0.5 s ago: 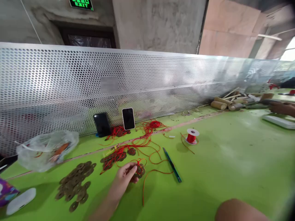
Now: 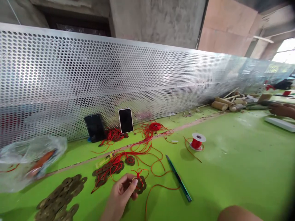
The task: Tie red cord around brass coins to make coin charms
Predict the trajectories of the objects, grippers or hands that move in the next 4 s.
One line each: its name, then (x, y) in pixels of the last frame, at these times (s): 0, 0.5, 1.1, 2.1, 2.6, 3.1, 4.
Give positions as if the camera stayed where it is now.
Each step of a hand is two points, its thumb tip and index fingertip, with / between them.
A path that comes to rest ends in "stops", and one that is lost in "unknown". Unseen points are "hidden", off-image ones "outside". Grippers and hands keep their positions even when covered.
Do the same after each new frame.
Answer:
brass coin charm with red cord: (140, 184) (139, 182) (142, 183) (143, 185) (143, 189) (144, 186) (143, 189)
left hand: (139, 179)/(136, 183) (137, 179)/(136, 180) (141, 185)/(141, 181) (140, 184)/(142, 187) (143, 189)/(144, 194) (143, 186)/(141, 197) (142, 189)/(142, 192)

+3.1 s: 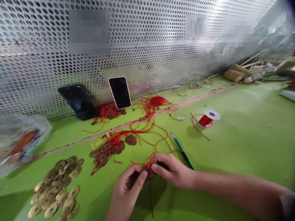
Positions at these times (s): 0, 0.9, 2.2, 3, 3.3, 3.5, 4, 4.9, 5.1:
brass coin charm with red cord: (148, 170) (146, 172) (150, 176) (146, 179) (145, 178) (146, 177) (148, 177) (148, 173) (146, 174)
left hand: (147, 173)/(145, 180) (146, 173)/(146, 174) (142, 181)/(149, 177) (148, 177)/(148, 176) (148, 175)/(149, 176) (148, 174)/(149, 173) (150, 176)/(152, 177) (148, 173)/(151, 173) (148, 173)/(150, 172)
right hand: (150, 168)/(153, 174) (150, 177)/(151, 177) (153, 185)/(150, 181) (152, 180)/(150, 182) (151, 179)/(150, 179) (151, 178)/(149, 178) (156, 164)/(144, 158) (155, 174)/(152, 177) (157, 176)/(154, 179)

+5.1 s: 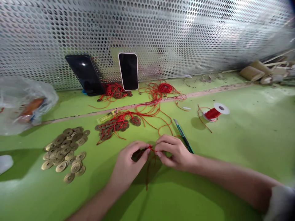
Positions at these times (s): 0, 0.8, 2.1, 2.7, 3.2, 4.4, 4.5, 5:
brass coin charm with red cord: (147, 150) (147, 150) (148, 155) (148, 152) (142, 146) stops
left hand: (149, 150)/(151, 150) (149, 149)/(149, 149) (151, 154)/(153, 154) (150, 151)/(152, 151) (146, 146)/(145, 146) (145, 145)/(145, 144) stops
right hand: (158, 153)/(155, 155) (157, 157)/(153, 157) (153, 157)/(151, 154) (160, 146)/(161, 144) (151, 155)/(155, 140) (161, 161)/(166, 163) stops

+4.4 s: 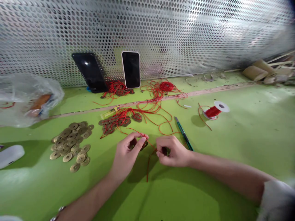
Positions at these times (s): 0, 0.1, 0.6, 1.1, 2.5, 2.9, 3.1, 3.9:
brass coin charm with red cord: (143, 141) (143, 141) (144, 141) (143, 141) (148, 143) stops
left hand: (145, 138)/(146, 139) (146, 139)/(146, 139) (146, 140)/(147, 137) (147, 139)/(147, 137) (149, 143)/(142, 141) stops
right hand: (160, 154)/(165, 156) (160, 155)/(166, 157) (161, 155)/(165, 156) (157, 148)/(160, 150) (153, 141)/(151, 139) (151, 145)/(151, 142) stops

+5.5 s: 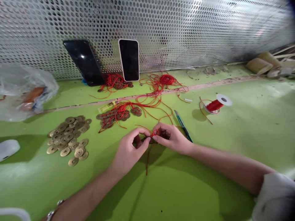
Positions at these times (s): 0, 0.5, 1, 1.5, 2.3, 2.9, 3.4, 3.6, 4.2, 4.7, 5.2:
brass coin charm with red cord: (151, 138) (152, 137) (151, 137) (151, 138) (151, 138) (151, 138) (152, 138) (152, 140) (153, 141) (155, 144) (155, 143)
left hand: (149, 139)/(150, 138) (148, 139)/(147, 137) (149, 140)/(149, 139) (149, 140)/(149, 139) (148, 140)/(148, 140) (149, 139)/(150, 139) (150, 140)/(151, 138) (150, 140)/(154, 138) (150, 140)/(155, 140) (153, 143)/(157, 144) (153, 142)/(155, 143)

